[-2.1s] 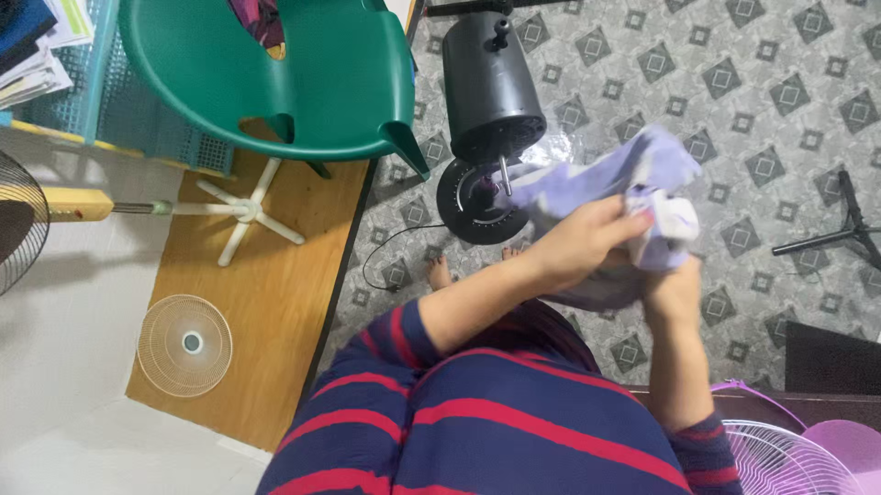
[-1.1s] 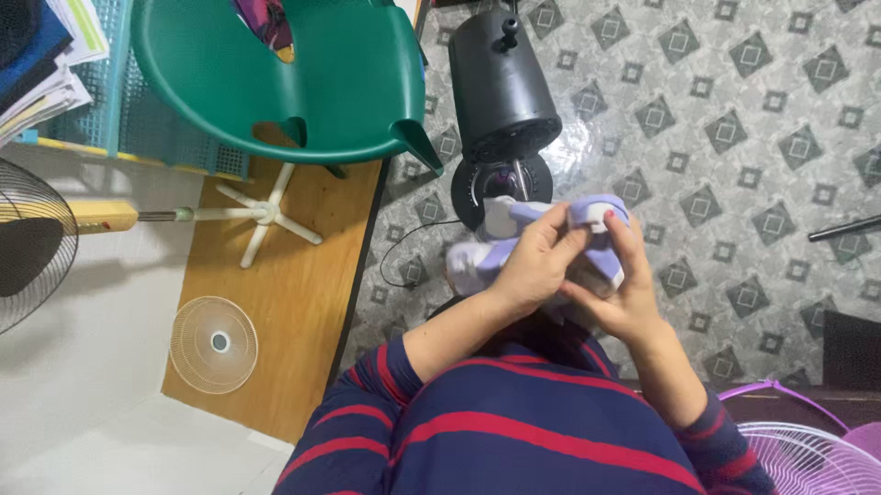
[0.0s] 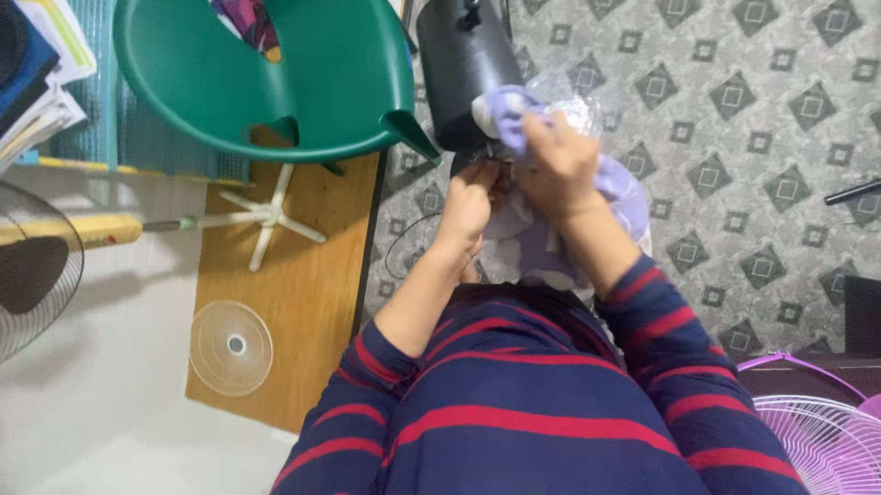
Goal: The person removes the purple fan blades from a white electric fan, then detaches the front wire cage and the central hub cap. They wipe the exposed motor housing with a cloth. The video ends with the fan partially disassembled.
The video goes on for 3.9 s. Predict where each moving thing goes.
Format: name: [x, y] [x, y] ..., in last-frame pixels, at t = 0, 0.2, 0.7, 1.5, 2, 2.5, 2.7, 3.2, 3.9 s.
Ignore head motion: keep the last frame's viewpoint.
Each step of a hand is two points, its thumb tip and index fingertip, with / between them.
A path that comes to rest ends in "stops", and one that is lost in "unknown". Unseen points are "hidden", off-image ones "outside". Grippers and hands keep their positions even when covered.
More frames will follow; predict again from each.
lavender and white cloth: [567, 193] [543, 202] [600, 123] [528, 88] [539, 98] [519, 91] [542, 116] [565, 134] [339, 130]
black stand fan without blades or cage: [471, 76] [469, 76] [483, 70] [470, 55] [470, 53] [470, 71] [471, 69] [451, 46] [464, 53]
left hand: [494, 166]/[509, 175] [493, 164]/[509, 173] [449, 55]/[409, 44] [463, 60]/[418, 36] [467, 60]/[419, 33] [469, 73]/[423, 44] [477, 71]/[411, 31] [543, 174]/[545, 157] [338, 69]/[299, 14]
right hand: [534, 146]/[529, 127] [543, 165]/[535, 149] [654, 22]/outside [505, 24]/[488, 18] [502, 28]/[484, 19] [528, 82]/[509, 63] [545, 83]/[536, 65] [557, 187]/[530, 98] [514, 67]/[517, 27]

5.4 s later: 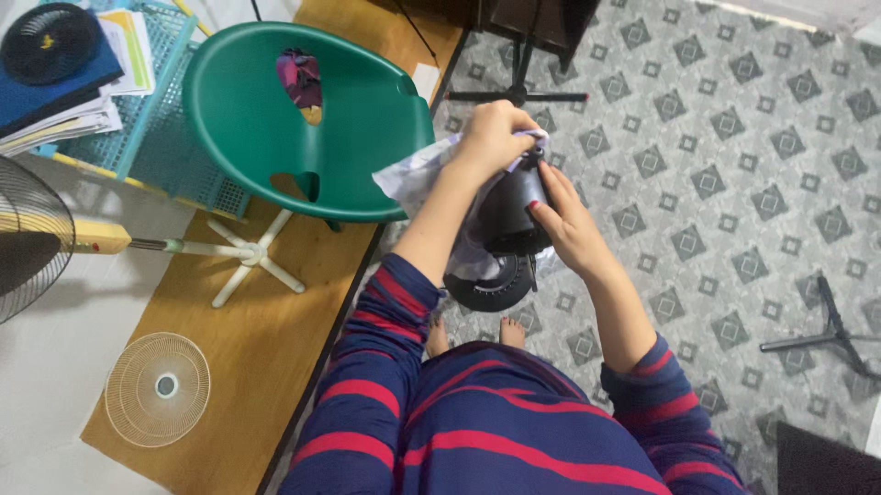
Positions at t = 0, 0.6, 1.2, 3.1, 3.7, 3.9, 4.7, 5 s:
lavender and white cloth: [447, 186] [474, 232] [480, 257] [484, 236] [493, 249] [493, 249] [485, 280] [509, 294]
black stand fan without blades or cage: [515, 203] [511, 197] [506, 200] [510, 165] [492, 142] [489, 143] [491, 156] [491, 156]
left hand: [533, 140]/[535, 127] [495, 182]/[501, 151] [495, 195]/[501, 166] [502, 122]/[495, 119] [450, 177]/[473, 174] [451, 180]/[477, 177] [466, 244]/[474, 239] [486, 237]/[497, 231]
right hand: [536, 205]/[542, 166] [498, 230]/[521, 183] [498, 244]/[530, 183] [500, 189]/[517, 138] [494, 192]/[518, 119] [494, 187]/[519, 115] [517, 251]/[526, 214] [522, 277]/[522, 239]

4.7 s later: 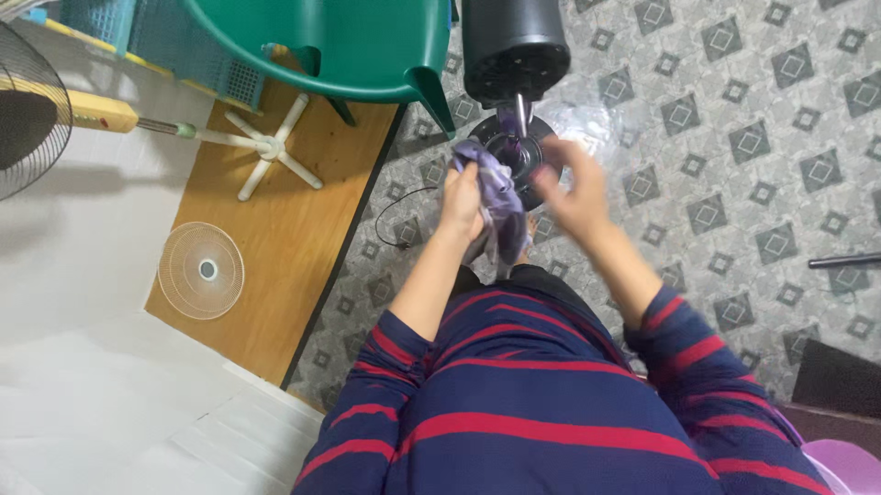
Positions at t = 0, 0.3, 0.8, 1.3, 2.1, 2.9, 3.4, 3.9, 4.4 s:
lavender and white cloth: [493, 203] [518, 220] [601, 208] [602, 209] [567, 197] [506, 200] [356, 227] [390, 244] [458, 216]
black stand fan without blades or cage: [512, 44] [512, 44] [493, 65] [496, 74] [491, 84] [403, 120] [271, 165] [276, 158] [356, 172]
left hand: [475, 162]/[485, 155] [499, 154]/[514, 147] [467, 112]/[490, 108] [454, 126]/[482, 132] [420, 116]/[436, 133] [439, 154]/[348, 82] [318, 187]/[228, 112] [335, 174]/[239, 99] [392, 138]/[355, 128]
right hand: [530, 174]/[545, 130] [533, 204]/[538, 159] [609, 205]/[668, 158] [620, 196]/[634, 151] [574, 165]/[573, 142] [540, 148]/[530, 142] [352, 193]/[349, 151] [365, 196]/[374, 150] [416, 178]/[418, 142]

